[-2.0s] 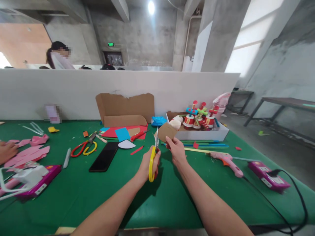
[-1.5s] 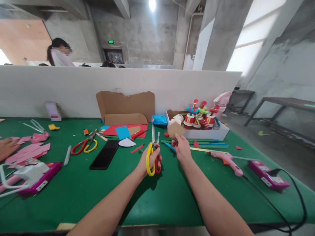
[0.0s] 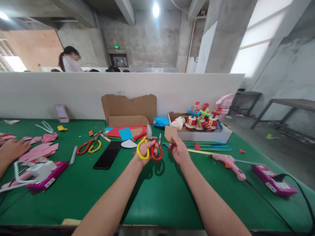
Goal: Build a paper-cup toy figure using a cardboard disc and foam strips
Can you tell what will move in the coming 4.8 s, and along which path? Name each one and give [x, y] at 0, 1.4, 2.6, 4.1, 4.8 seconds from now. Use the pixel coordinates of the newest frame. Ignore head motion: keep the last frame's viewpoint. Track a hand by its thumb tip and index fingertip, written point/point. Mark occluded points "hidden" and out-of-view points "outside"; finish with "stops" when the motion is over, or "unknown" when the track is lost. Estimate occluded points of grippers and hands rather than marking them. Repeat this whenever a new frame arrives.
scissors with yellow and red handles: [150, 144] hidden [163, 149] stops
small brown cardboard piece: [171, 134] [183, 132] [177, 134] stops

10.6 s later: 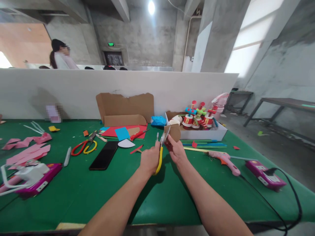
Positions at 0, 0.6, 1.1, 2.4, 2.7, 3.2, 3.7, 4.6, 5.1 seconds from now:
right hand: [166, 135]/[168, 133] [167, 134]/[169, 133] [168, 134]/[169, 132] [171, 136]/[172, 132] [172, 133]/[173, 130] [170, 134]/[171, 132] [171, 136]/[170, 133] [173, 136]/[171, 133] [172, 131]/[173, 131]

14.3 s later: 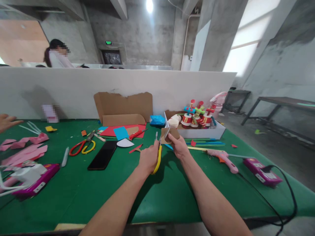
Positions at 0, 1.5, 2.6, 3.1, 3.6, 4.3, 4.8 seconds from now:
right hand: [167, 134]/[167, 132] [170, 135]/[169, 134] [172, 136]/[170, 134] [173, 137]/[172, 135] [171, 134]/[171, 131] [170, 137]/[168, 134] [170, 137]/[169, 135]

